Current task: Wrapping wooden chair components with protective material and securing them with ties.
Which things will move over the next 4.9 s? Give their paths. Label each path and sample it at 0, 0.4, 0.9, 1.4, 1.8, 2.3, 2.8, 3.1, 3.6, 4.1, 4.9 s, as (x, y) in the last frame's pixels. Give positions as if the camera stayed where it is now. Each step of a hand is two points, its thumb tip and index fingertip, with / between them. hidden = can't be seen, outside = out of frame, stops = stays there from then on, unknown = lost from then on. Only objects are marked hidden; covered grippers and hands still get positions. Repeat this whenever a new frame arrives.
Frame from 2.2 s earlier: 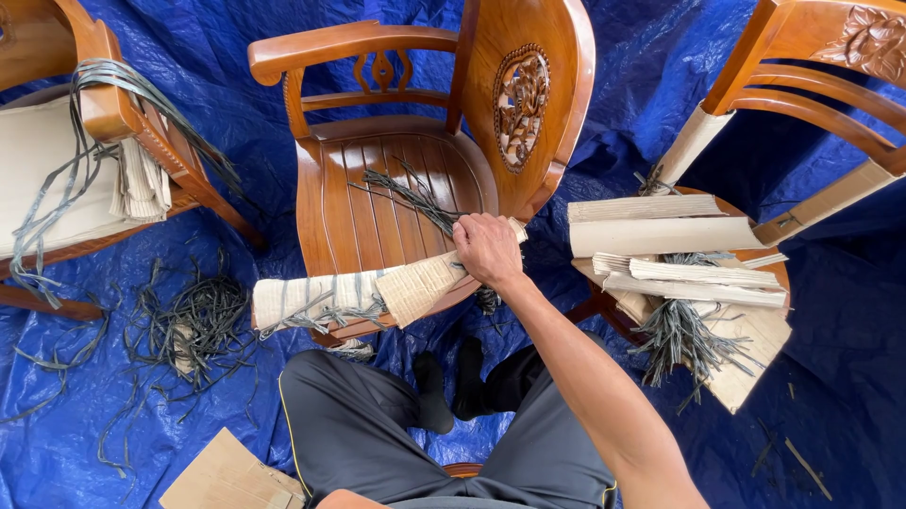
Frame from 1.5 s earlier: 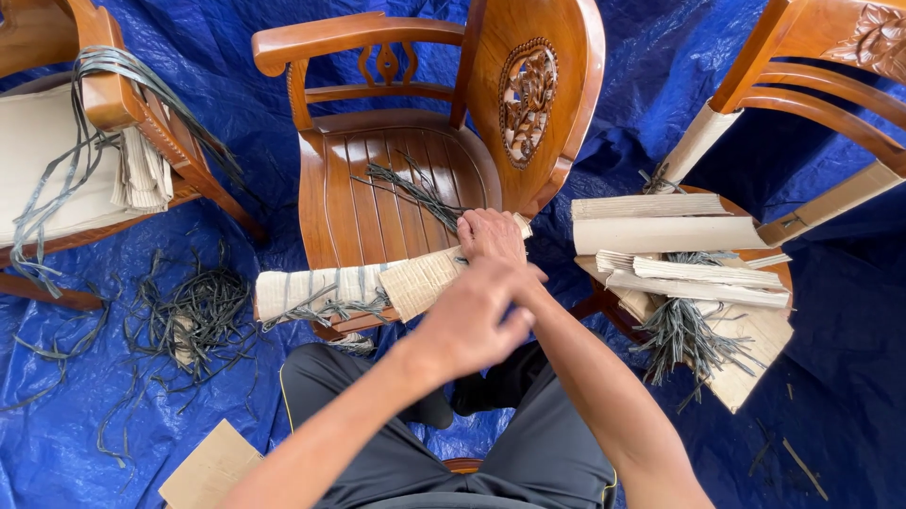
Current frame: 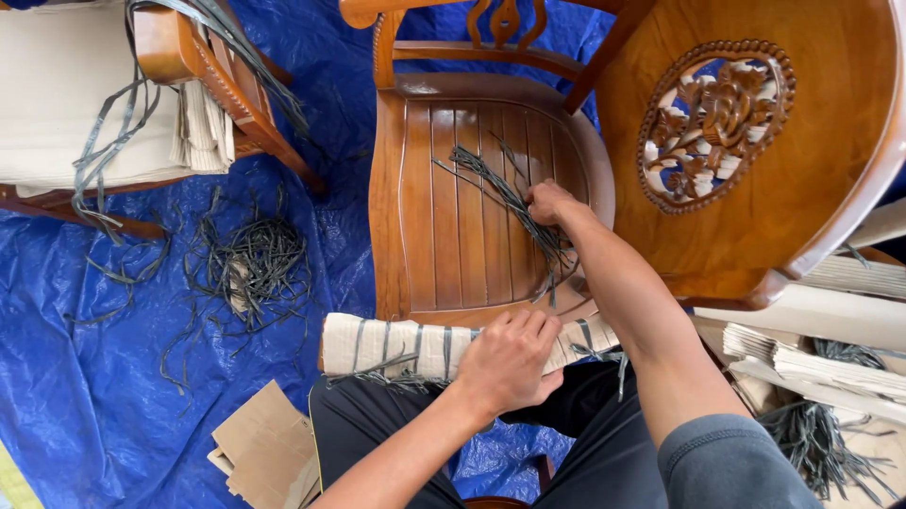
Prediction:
corrugated cardboard wrap: (545, 348) (546, 347) (553, 346) (545, 335) (545, 334) (547, 331) (548, 321) stops
gray plastic tie strip: (529, 198) (521, 192) (566, 140) (682, 176) (789, 321) (714, 377) (608, 387) (581, 387) (562, 384) (538, 363) (525, 359)
left hand: (560, 375)/(544, 327) (558, 375)/(541, 333) (557, 377)/(543, 336) (548, 366)/(538, 325) (555, 361)/(542, 321) (554, 355)/(544, 319) (544, 345)/(541, 312) (546, 344)/(541, 313) (551, 351)/(540, 311) (549, 343)/(538, 309) (547, 343)/(537, 310)
right hand: (536, 207)/(526, 199) (519, 209)/(532, 199) (539, 157)/(563, 129) (616, 224)/(667, 187) (692, 337)/(767, 309) (712, 379)/(724, 378) (620, 379)/(617, 373) (592, 381)/(588, 375) (571, 375)/(567, 371) (550, 345)/(544, 340) (539, 326)/(533, 325)

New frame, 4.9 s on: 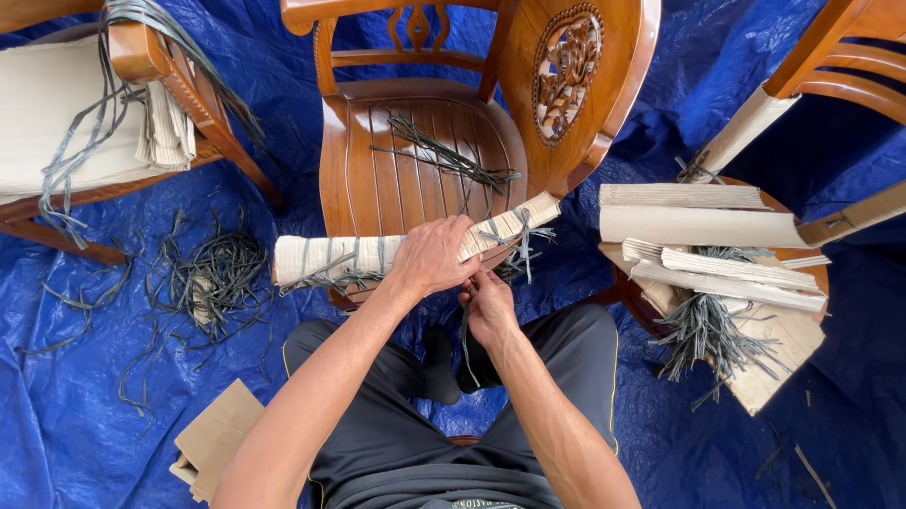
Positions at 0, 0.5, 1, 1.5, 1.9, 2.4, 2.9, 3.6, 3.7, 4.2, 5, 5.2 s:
gray plastic tie strip: (469, 297) (462, 280) (464, 270) (470, 262) (476, 253) (488, 246) (485, 252) (485, 250) (488, 255) (490, 257) (480, 254) (483, 252)
left hand: (475, 257)/(463, 233) (480, 258)/(465, 231) (489, 251)/(470, 233) (476, 216)/(474, 208) (467, 210)/(458, 186) (463, 238)/(473, 226) (482, 267)/(489, 256) (468, 234)/(480, 234) (471, 241)/(475, 239) (490, 239)/(480, 240) (469, 207)/(461, 207) (464, 208)/(456, 209)
right hand: (476, 264)/(471, 266) (483, 253)/(472, 251) (475, 253)/(467, 256) (479, 262)/(474, 264) (494, 270)/(485, 259) (489, 251)/(488, 244) (496, 254)/(488, 232) (482, 255)/(476, 242) (483, 256)/(479, 241) (486, 256)/(494, 253) (486, 274)/(493, 280) (492, 274)/(494, 276)

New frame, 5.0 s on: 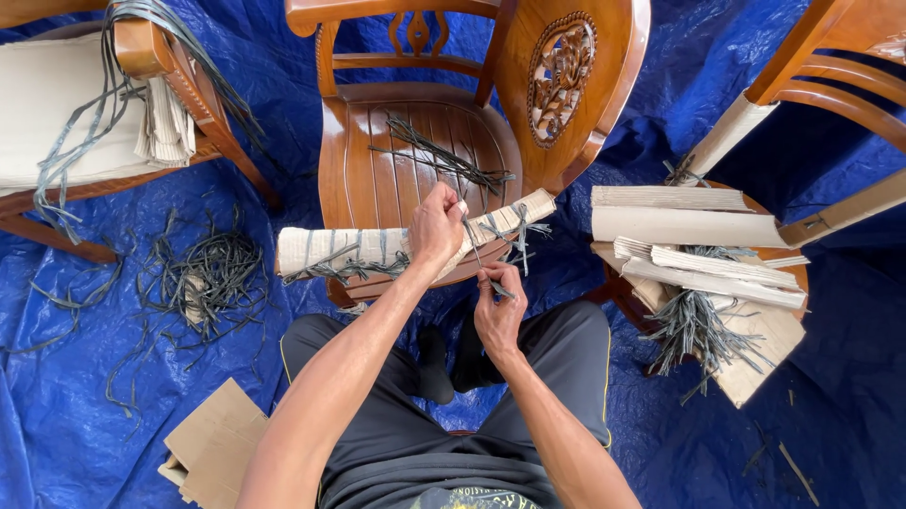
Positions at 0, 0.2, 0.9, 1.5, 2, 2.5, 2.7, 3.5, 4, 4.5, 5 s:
small bundle of dark ties: (444, 157) (444, 157) (444, 157) (444, 157) (444, 157) (444, 157) (444, 157) (444, 157) (444, 157) (428, 147) (432, 156)
left hand: (463, 206)/(455, 206) (458, 206)/(451, 208) (483, 233)/(479, 230) (472, 233)/(477, 228) (474, 236)/(474, 224) (475, 229)/(483, 225) (475, 231)/(482, 227) (471, 225)/(466, 226) (428, 206)/(420, 209) (414, 201)/(401, 218) (412, 204)/(404, 219)
right hand: (480, 269)/(486, 275) (485, 269)/(488, 271) (477, 237)/(477, 232) (477, 238)/(482, 245) (480, 241)/(489, 233) (483, 233)/(494, 235) (482, 235)/(493, 237) (479, 262)/(484, 269) (519, 221)/(523, 217) (463, 169)/(460, 169) (444, 182)/(438, 183)

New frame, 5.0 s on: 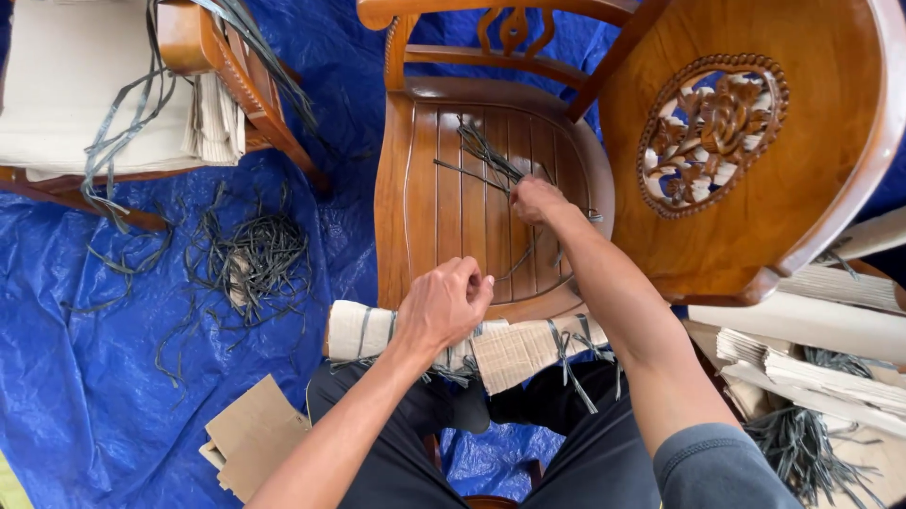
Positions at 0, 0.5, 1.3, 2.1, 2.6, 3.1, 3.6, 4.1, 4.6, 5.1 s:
gray plastic tie strip: hidden hidden hidden hidden hidden (500, 193) (501, 163) (551, 156) (586, 402) (619, 459)
small bundle of dark ties: (512, 177) (514, 185) (513, 180) (515, 188) (504, 208) (509, 215) stops
left hand: (489, 279)/(474, 291) (484, 278)/(471, 289) (486, 282)/(473, 291) (486, 282)/(474, 293) (487, 284)/(475, 295) (484, 284)/(472, 294) (485, 284)/(472, 293) (484, 282)/(472, 289) (536, 365)/(545, 340) (562, 501)/outside
right hand: (519, 208)/(511, 205) (505, 220)/(507, 201) (501, 186)/(505, 187) (537, 210)/(551, 187) (517, 213)/(521, 208) (499, 186)/(498, 191) (505, 154)/(497, 159) (552, 147)/(538, 155) (602, 452)/(593, 446) (651, 443)/(635, 431)

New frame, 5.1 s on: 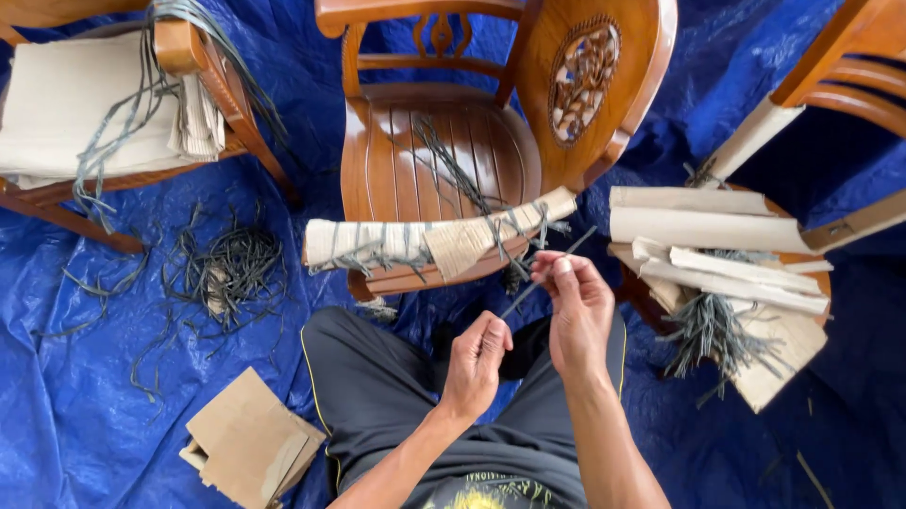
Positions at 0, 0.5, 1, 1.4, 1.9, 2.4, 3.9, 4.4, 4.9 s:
gray plastic tie strip: (538, 283) (508, 310) (575, 306) (465, 280) (462, 279) (472, 272) stops
left hand: (502, 322)/(503, 348) (490, 329)/(500, 343) (432, 303)/(427, 306) (467, 261)/(450, 221) (475, 263)/(447, 227) (479, 246)/(446, 244) (480, 245)/(445, 232) (480, 244)/(441, 247) (480, 244)/(441, 246)
right hand: (557, 264)/(546, 261) (500, 323)/(484, 323) (566, 307)/(560, 307) (469, 264)/(464, 272) (449, 259)/(452, 259) (446, 256)/(444, 261) (442, 260)/(444, 262) (441, 264)/(442, 264) (447, 263)/(450, 266)

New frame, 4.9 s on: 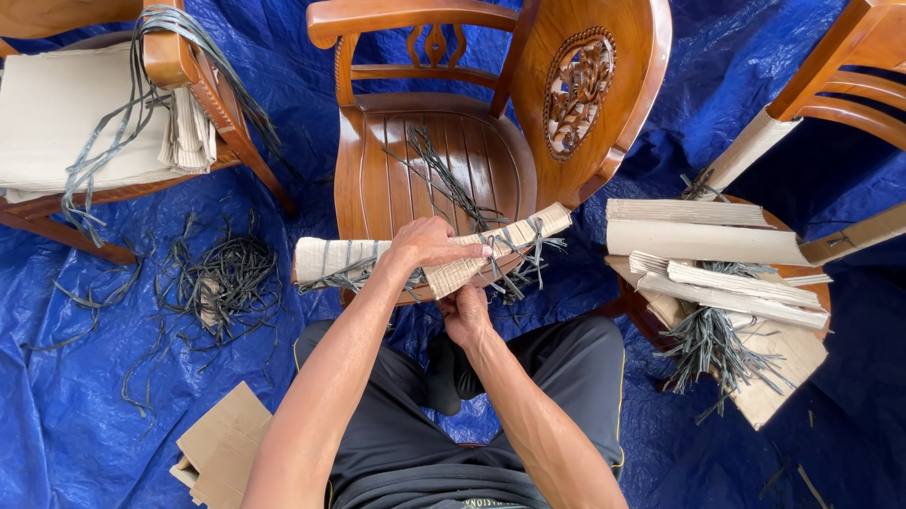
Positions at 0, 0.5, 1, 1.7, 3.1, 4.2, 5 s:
gray plastic tie strip: (478, 288) (482, 292) (484, 292) (480, 294) (466, 275) (473, 258) (462, 264)
left hand: (486, 257)/(445, 257) (486, 258)/(451, 244) (487, 259)/(452, 252) (486, 258)/(447, 259) (445, 208)/(432, 192) (473, 263)/(474, 241) (462, 266)/(463, 258)
right hand: (451, 274)/(454, 278) (452, 267)/(452, 272) (456, 272)/(454, 278) (455, 274)/(455, 279) (479, 301)/(479, 306) (478, 246)/(484, 246) (469, 266)/(463, 256)

